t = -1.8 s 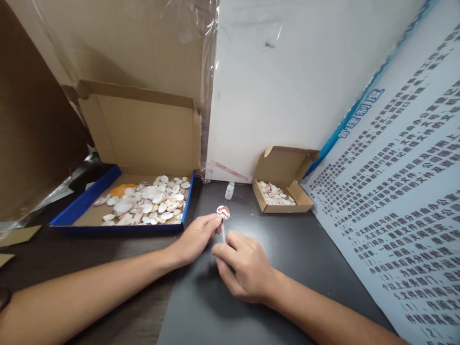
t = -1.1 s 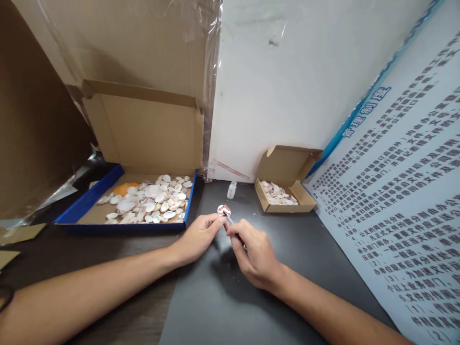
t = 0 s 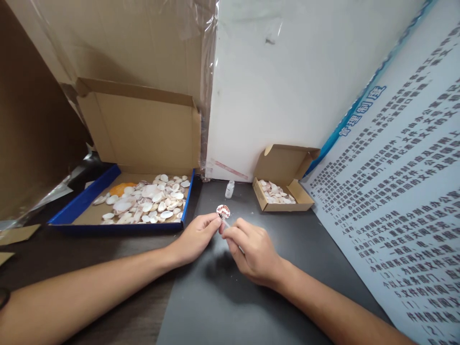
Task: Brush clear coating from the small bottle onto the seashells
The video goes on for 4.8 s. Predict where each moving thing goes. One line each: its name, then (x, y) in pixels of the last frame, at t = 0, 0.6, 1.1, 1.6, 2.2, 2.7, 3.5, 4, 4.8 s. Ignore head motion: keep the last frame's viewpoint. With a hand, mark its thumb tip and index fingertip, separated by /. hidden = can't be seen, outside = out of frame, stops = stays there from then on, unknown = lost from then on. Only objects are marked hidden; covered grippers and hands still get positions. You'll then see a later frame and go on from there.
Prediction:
small brush with black cap handle: (229, 228) (237, 221) (231, 225) (233, 228) (238, 229) (233, 230) (228, 234) (230, 231) (226, 238)
right hand: (232, 236)/(224, 238) (235, 230)/(228, 233) (234, 230)/(226, 230) (229, 235)/(224, 235) (230, 235)/(227, 238) (228, 240)/(226, 242) (220, 250)/(219, 248) stops

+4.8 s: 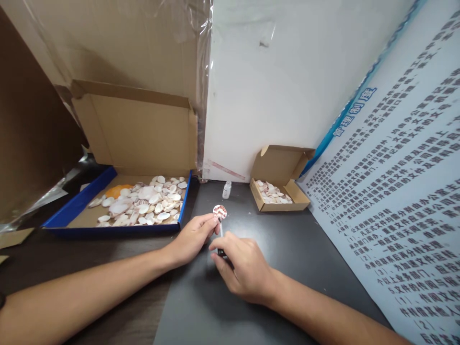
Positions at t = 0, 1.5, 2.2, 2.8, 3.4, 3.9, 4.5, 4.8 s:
white seashell with red-brown markings: (220, 212) (221, 214) (221, 212) (224, 217) (225, 222) (220, 228) (221, 228) (224, 222)
small brush with black cap handle: (222, 239) (231, 229) (231, 235) (233, 235) (238, 218) (236, 217) (237, 217) (240, 215)
left hand: (220, 216)/(215, 234) (222, 219)/(214, 234) (221, 218)/(215, 235) (223, 224)/(216, 240) (224, 229)/(217, 245) (224, 240)/(219, 254) (224, 232)/(219, 253) (227, 230)/(226, 236)
right hand: (218, 249)/(213, 247) (222, 242)/(215, 239) (222, 248)/(216, 247) (221, 247)/(219, 247) (230, 231)/(227, 230) (229, 230)/(227, 228) (228, 229)/(226, 228) (231, 226)/(230, 225)

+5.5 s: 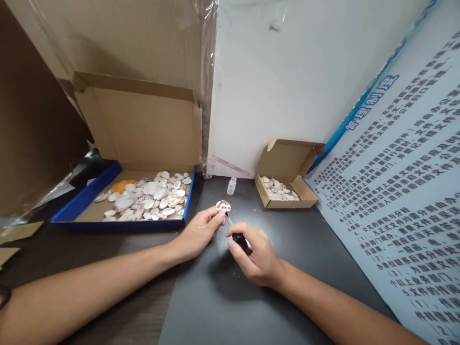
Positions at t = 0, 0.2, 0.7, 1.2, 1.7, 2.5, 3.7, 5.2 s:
small brush with black cap handle: (236, 234) (238, 229) (233, 232) (234, 231) (230, 234) (230, 239) (231, 237) (243, 226)
right hand: (232, 241)/(228, 238) (229, 239)/(226, 235) (224, 243)/(219, 245) (223, 246)/(217, 251) (225, 247)/(219, 256) (229, 253)/(223, 259) (227, 251)/(222, 257) (236, 242)/(231, 248)

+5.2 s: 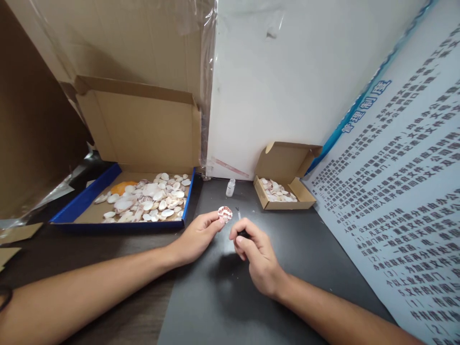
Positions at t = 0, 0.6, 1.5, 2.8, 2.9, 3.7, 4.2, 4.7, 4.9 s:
small brush with black cap handle: (241, 227) (238, 231) (239, 227) (233, 240) (229, 243) (236, 234) (234, 235) (231, 242) (237, 231)
right hand: (234, 243)/(230, 249) (234, 249)/(228, 252) (236, 245)/(229, 247) (232, 252)/(226, 256) (231, 254)/(224, 259) (235, 248)/(227, 252) (233, 250)/(226, 255) (232, 252)/(225, 256) (234, 248)/(228, 252)

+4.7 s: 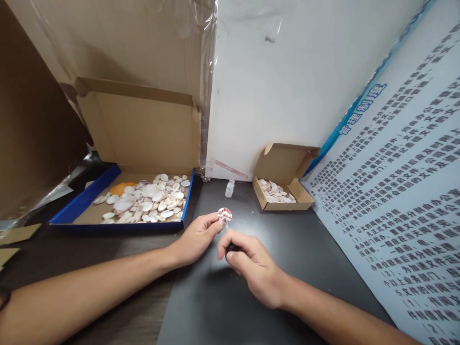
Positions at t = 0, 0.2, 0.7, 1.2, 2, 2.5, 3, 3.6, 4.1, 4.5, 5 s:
small brush with black cap handle: (230, 241) (236, 231) (231, 237) (231, 239) (237, 227) (230, 241) (237, 229) (236, 233) (235, 237) (233, 240) (233, 243)
right hand: (231, 251)/(224, 256) (233, 248)/(227, 252) (232, 249)/(225, 253) (232, 248)/(225, 253) (234, 241)/(229, 249) (229, 242)/(227, 255) (232, 235)/(238, 248) (231, 243)/(235, 250) (228, 243)/(235, 253) (225, 248)/(234, 258) (226, 246)/(234, 255)

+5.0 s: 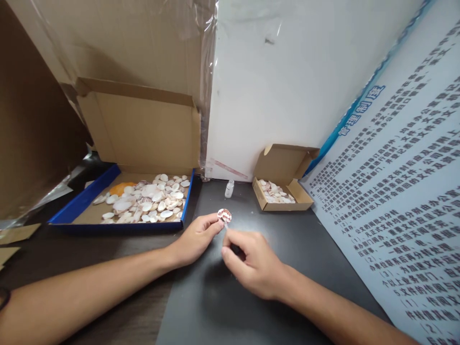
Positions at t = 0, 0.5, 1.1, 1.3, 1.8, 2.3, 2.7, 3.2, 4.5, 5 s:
white seashell with red-brown markings: (224, 216) (224, 216) (223, 217) (224, 217) (222, 221) (223, 201) (226, 203) (226, 205) (228, 208) (229, 208)
small brush with black cap handle: (232, 243) (243, 223) (239, 234) (243, 221) (237, 223) (239, 212) (241, 205) (236, 191) (237, 195) (237, 191)
left hand: (227, 221)/(225, 233) (228, 221)/(225, 235) (227, 221)/(222, 234) (227, 221)/(222, 234) (227, 227)/(216, 240) (229, 209)/(220, 213) (232, 207)/(221, 216) (235, 208)/(222, 219) stops
right hand: (225, 246)/(233, 255) (231, 230)/(240, 243) (230, 234)/(245, 246) (233, 224)/(241, 237) (228, 226)/(228, 238) (234, 217)/(234, 214) (245, 207)/(239, 206) (239, 198)/(242, 198) (234, 201)/(240, 203) (237, 198)/(238, 200)

